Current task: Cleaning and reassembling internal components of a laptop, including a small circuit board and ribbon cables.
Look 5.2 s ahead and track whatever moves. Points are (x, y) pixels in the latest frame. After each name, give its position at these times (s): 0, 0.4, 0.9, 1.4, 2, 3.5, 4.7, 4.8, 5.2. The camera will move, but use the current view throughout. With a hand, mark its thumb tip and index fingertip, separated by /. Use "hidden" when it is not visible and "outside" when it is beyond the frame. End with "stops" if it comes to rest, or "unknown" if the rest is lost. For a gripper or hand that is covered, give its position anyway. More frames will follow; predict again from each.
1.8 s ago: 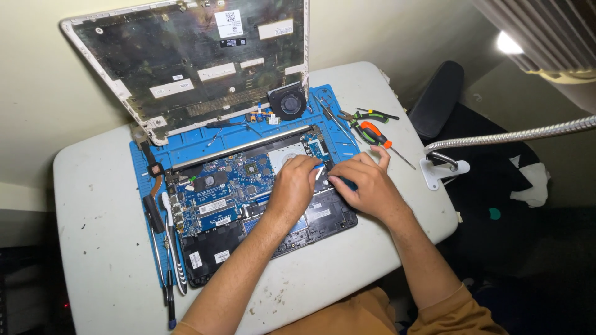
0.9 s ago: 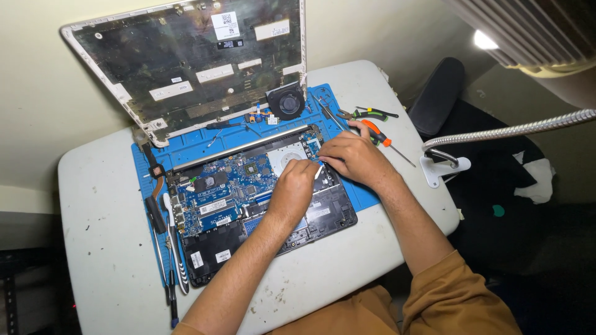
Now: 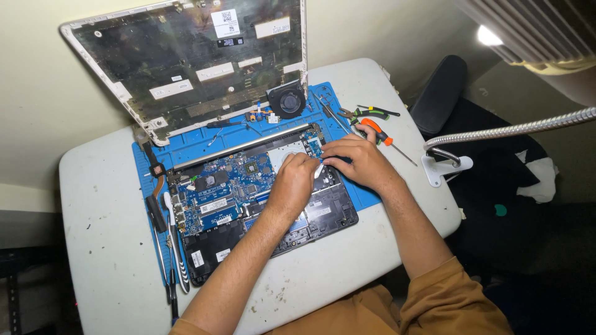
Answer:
left hand: (317, 164)/(320, 165) (315, 166)/(320, 167) (315, 166)/(319, 165) (309, 165)/(308, 164) (313, 172)/(314, 167) (312, 168)/(313, 167) (313, 166)/(317, 166) stops

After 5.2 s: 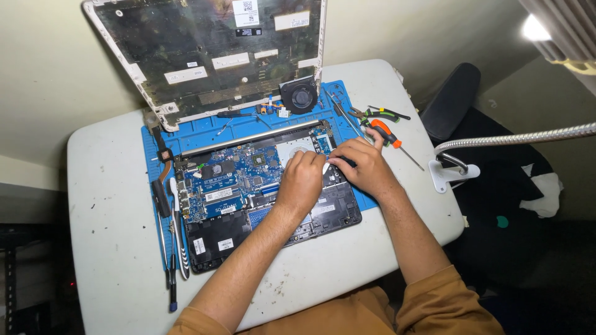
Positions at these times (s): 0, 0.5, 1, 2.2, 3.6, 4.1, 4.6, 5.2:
left hand: (321, 163)/(324, 161) (322, 160)/(322, 158) (310, 170)/(311, 167) (321, 157)/(323, 155) (319, 165)/(322, 167) (317, 160)/(324, 162) stops

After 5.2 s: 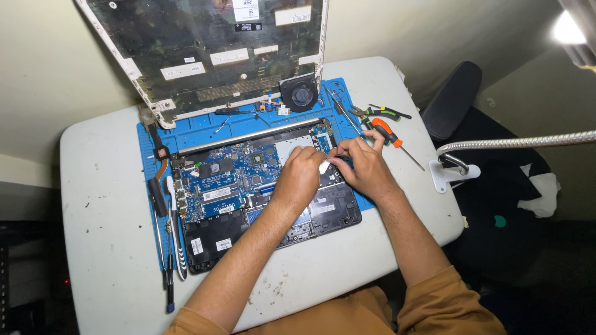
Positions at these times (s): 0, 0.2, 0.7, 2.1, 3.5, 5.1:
left hand: (319, 158)/(324, 159) (318, 158)/(319, 156) (311, 161)/(313, 158) (317, 163)/(322, 158) (244, 223)/(243, 206) (173, 238)/(181, 227)

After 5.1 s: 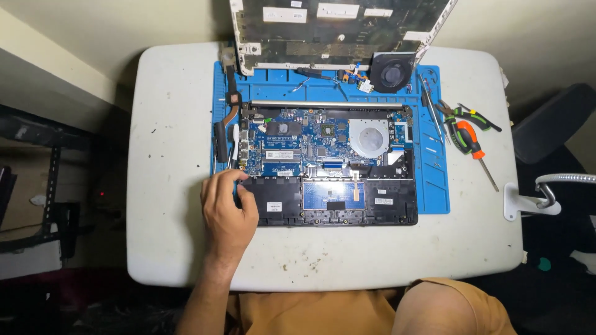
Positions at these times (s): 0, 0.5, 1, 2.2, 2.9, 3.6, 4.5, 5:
black wired laptop speaker assembly: (311, 73) (311, 73) (311, 73) (311, 73) (309, 84) (376, 21) (314, 164) (359, 161)
white and black toothbrush: (236, 156) (236, 156) (236, 156) (236, 156) (236, 156) (236, 156) (236, 156) (224, 172)
left hand: (236, 187)/(247, 179) (234, 184)/(243, 174) (225, 177)/(224, 167) (293, 191)/(288, 184) (294, 192)/(288, 183) (292, 192)/(288, 184) (309, 166)/(304, 137) (221, 184)/(213, 176)

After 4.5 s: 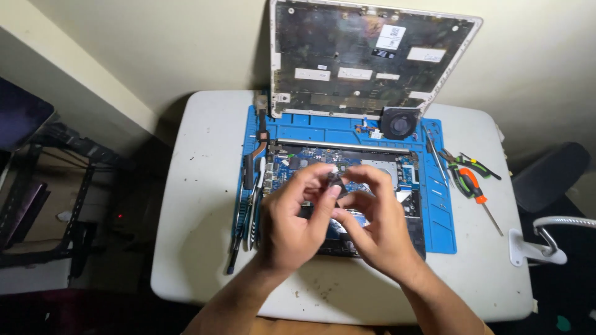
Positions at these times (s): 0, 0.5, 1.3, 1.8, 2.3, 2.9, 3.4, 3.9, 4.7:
black wired laptop speaker assembly: (335, 189) (366, 194) (366, 209) (369, 208) (363, 211) (368, 214) (372, 218) (402, 206) (398, 213)
white and black toothbrush: (256, 203) (250, 197) (237, 195) (332, 233) (284, 205) (294, 204) (318, 215) (311, 208) (336, 236)
left hand: (332, 189)/(330, 166) (249, 206)/(243, 198) (233, 219)/(235, 207) (317, 240)/(317, 239) (273, 218)/(275, 212) (281, 216)/(284, 210) (301, 228)/(304, 218) (324, 226)/(334, 205) (379, 252)/(342, 244)
right hand: (337, 209)/(353, 170) (377, 203)/(371, 178) (380, 212)/(375, 176) (369, 211)/(359, 192) (372, 211)/(353, 193) (375, 218)/(361, 194) (380, 219)/(360, 207) (410, 204)/(392, 179) (416, 198)/(394, 180)

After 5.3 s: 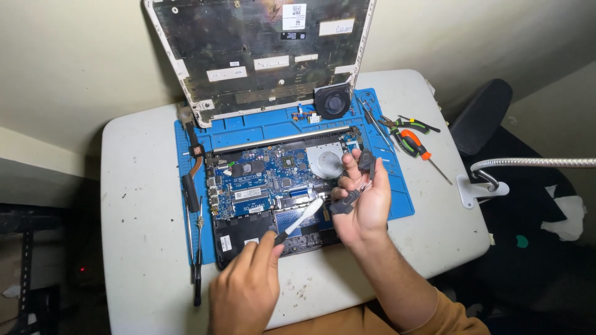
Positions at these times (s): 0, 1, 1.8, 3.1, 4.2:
black wired laptop speaker assembly: (356, 188) (376, 178) (338, 186) (272, 150) (266, 147)
white and black toothbrush: (282, 236) (254, 229) (205, 236) (203, 251) (203, 251)
left hand: (281, 250)/(273, 235) (250, 247)/(249, 223) (210, 244)/(199, 229) (231, 156)/(230, 150) (220, 157)/(218, 148)
right hand: (378, 159)/(357, 154) (396, 149)/(376, 144) (348, 168)/(323, 158) (297, 147)/(294, 139) (293, 150)/(288, 148)

